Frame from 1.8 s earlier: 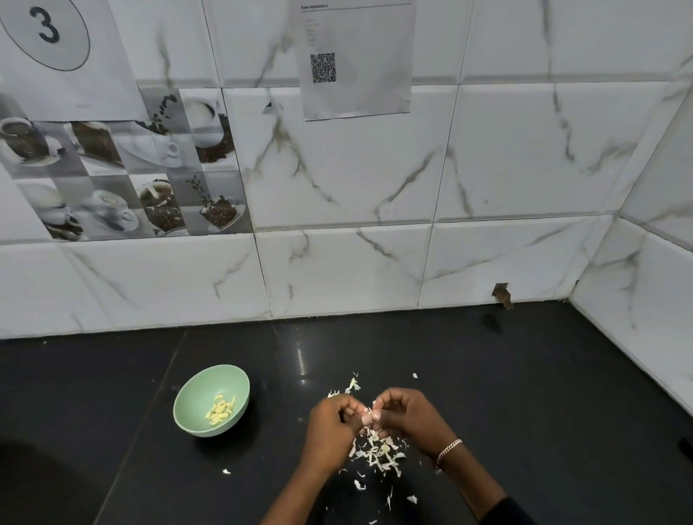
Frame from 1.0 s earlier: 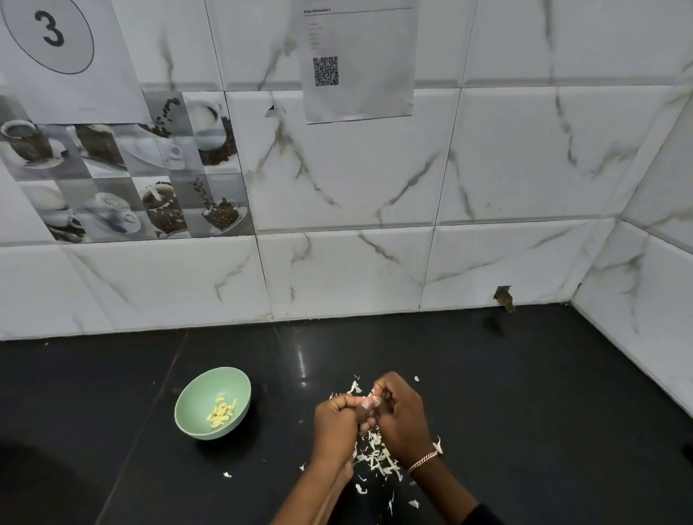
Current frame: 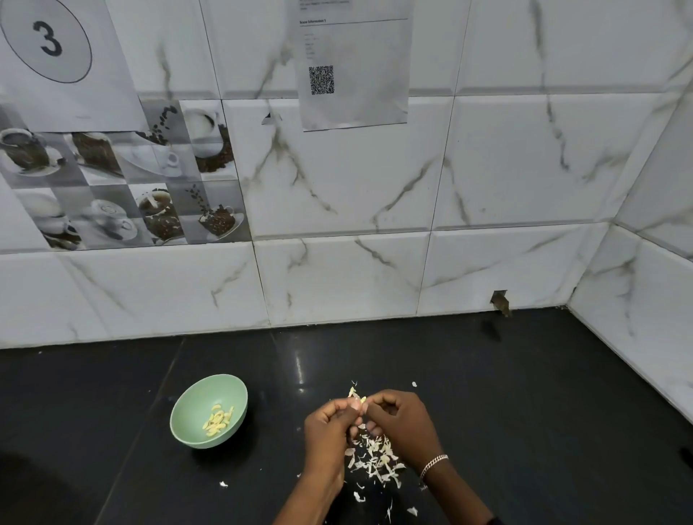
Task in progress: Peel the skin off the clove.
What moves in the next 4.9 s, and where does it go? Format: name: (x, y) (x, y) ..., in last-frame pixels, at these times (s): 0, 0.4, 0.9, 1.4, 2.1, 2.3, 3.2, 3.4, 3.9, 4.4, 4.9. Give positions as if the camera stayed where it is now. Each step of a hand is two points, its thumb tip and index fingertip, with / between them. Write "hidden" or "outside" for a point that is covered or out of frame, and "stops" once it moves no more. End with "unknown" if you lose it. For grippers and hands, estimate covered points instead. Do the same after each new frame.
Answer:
small garlic clove: (362, 403) (366, 405) (368, 404) (366, 404) (366, 405) (356, 407) (353, 398) (352, 400) (353, 407) (354, 415) (355, 416)
left hand: (361, 407)/(364, 407) (364, 415)/(367, 412) (365, 408)/(367, 404) (358, 405)/(368, 410) (365, 410)/(366, 410) (358, 412)/(358, 403) (349, 402)/(348, 395) (348, 405)/(347, 397) (355, 415)/(352, 407) (356, 419)/(349, 405) (356, 420)/(358, 425)
right hand: (367, 408)/(363, 411) (372, 408)/(369, 413) (371, 403)/(374, 415) (366, 405)/(373, 416) (370, 409)/(372, 417) (381, 403)/(381, 414) (386, 428)/(368, 416) (373, 422)/(381, 427) (355, 412)/(354, 408) (356, 420)/(361, 421) (359, 420)/(358, 423)

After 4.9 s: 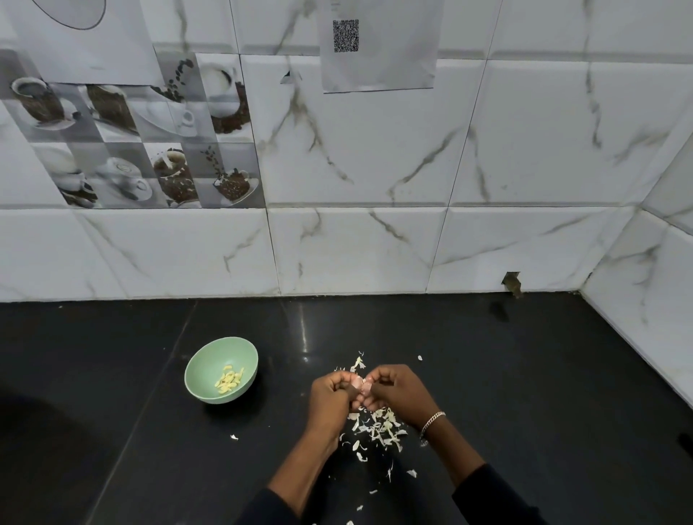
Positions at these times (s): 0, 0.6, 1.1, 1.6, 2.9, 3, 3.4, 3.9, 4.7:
small garlic clove: (363, 382) (364, 372) (359, 370) (350, 369) hidden hidden hidden hidden hidden
small garlic clove: hidden hidden hidden hidden hidden hidden (434, 421) (433, 423) (378, 383)
left hand: (363, 386)/(365, 390) (360, 378)/(368, 373) (355, 373)/(363, 369) (340, 378)/(351, 374) (283, 405)/(289, 400) (299, 400)/(303, 398) (357, 397)/(361, 400) (377, 406)/(381, 409) (378, 387)/(380, 387)
right hand: (366, 386)/(365, 390) (380, 370)/(372, 382) (376, 365)/(381, 375) (356, 369)/(351, 376) (280, 355)/(288, 366) (318, 366)/(322, 374) (433, 399)/(425, 399) (435, 429)/(432, 424) (382, 386)/(380, 380)

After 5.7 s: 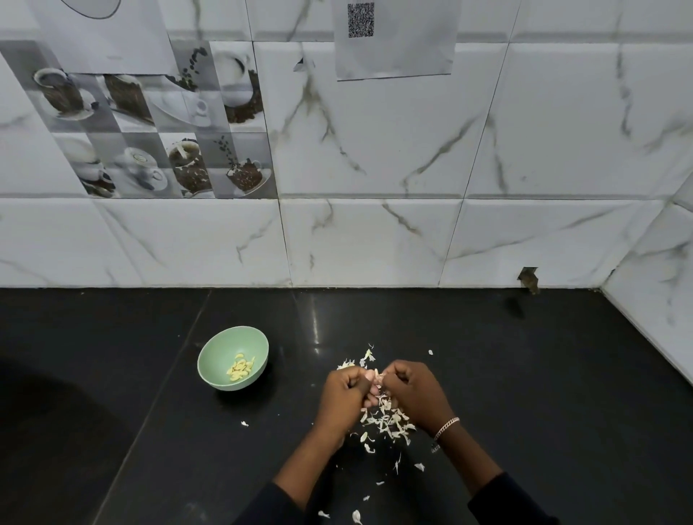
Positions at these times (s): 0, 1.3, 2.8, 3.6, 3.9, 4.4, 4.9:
small garlic clove: (377, 377) (378, 369) (373, 359) (380, 359) stops
left hand: (371, 373)/(378, 388) (377, 380)/(383, 376) (370, 367)/(370, 356) (378, 365)/(374, 354) (375, 368)/(377, 353) (379, 359)/(384, 352) (379, 362)/(381, 359)
right hand: (386, 378)/(388, 390) (381, 368)/(390, 344) (392, 359)/(387, 355) (379, 364)/(387, 370) (382, 367)/(390, 371) (387, 357)/(388, 364) (388, 361)/(388, 369)

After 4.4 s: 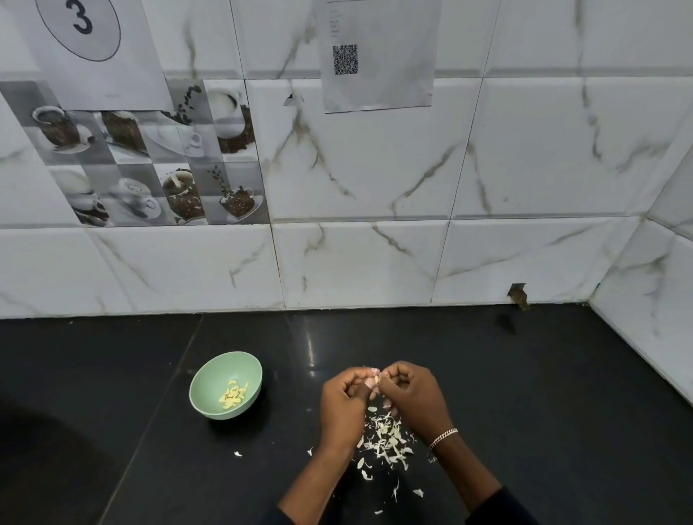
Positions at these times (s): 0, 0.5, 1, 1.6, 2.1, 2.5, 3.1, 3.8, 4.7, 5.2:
right hand: (381, 379)/(382, 386) (382, 383)/(382, 391) (374, 384)/(380, 394) (379, 389)/(383, 398) (376, 382)/(381, 393) (374, 379)/(383, 392) (397, 379)/(391, 390) (374, 388)/(376, 386) (374, 389)/(380, 397) (379, 380)/(378, 392)

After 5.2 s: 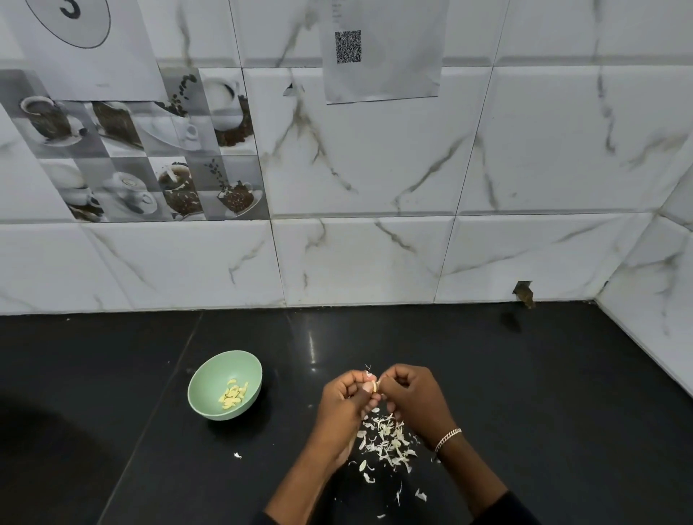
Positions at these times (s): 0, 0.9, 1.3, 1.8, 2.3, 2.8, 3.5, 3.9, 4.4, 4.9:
small garlic clove: (375, 385) (368, 393) (370, 390) (373, 382) (382, 357) (381, 361) (375, 366) (360, 371) (356, 389) (331, 387)
left hand: (372, 388)/(378, 384) (368, 397)/(366, 389) (368, 394)/(362, 381) (371, 384)/(361, 372) (382, 362)/(370, 347) (380, 363)/(367, 350) (373, 371)/(375, 363) (357, 378)/(363, 373) (358, 391)/(360, 398) (325, 407)/(337, 416)
right hand: (383, 383)/(381, 396) (371, 395)/(377, 376) (370, 392)/(385, 369) (375, 384)/(390, 359) (384, 360)/(396, 340) (385, 363)/(395, 345) (382, 368)/(397, 356) (392, 369)/(389, 382) (371, 399)/(372, 390) (335, 385)/(334, 388)

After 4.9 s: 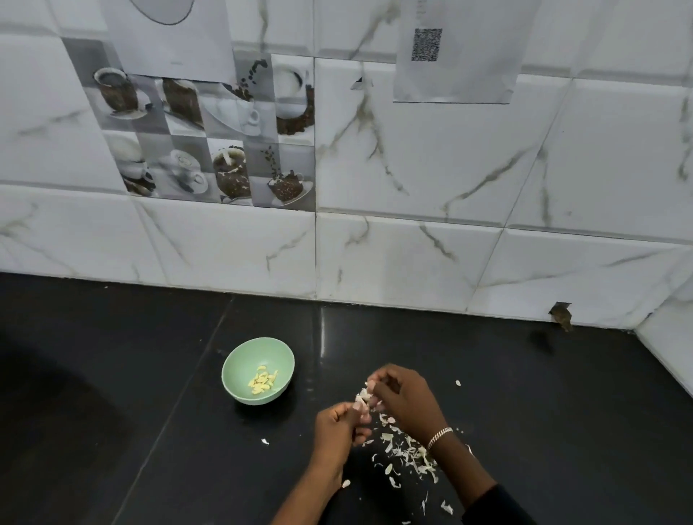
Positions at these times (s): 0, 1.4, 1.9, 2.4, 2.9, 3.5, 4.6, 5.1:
slender garlic clove: (471, 454) (471, 454) (467, 455) (428, 414) (412, 418) (411, 418) (398, 405) (398, 406)
left hand: (360, 406)/(371, 417) (372, 407)/(378, 412) (408, 417)/(412, 425) (430, 423)/(428, 418) (409, 424)/(414, 424) (409, 420)/(407, 429) (399, 411)/(403, 410) (399, 412)/(404, 413)
right hand: (373, 386)/(372, 388) (473, 429)/(462, 427) (474, 460)/(475, 466) (431, 417)/(425, 402) (414, 425)/(416, 417) (414, 426)/(421, 413) (423, 417)/(417, 410) (431, 422)/(419, 422)

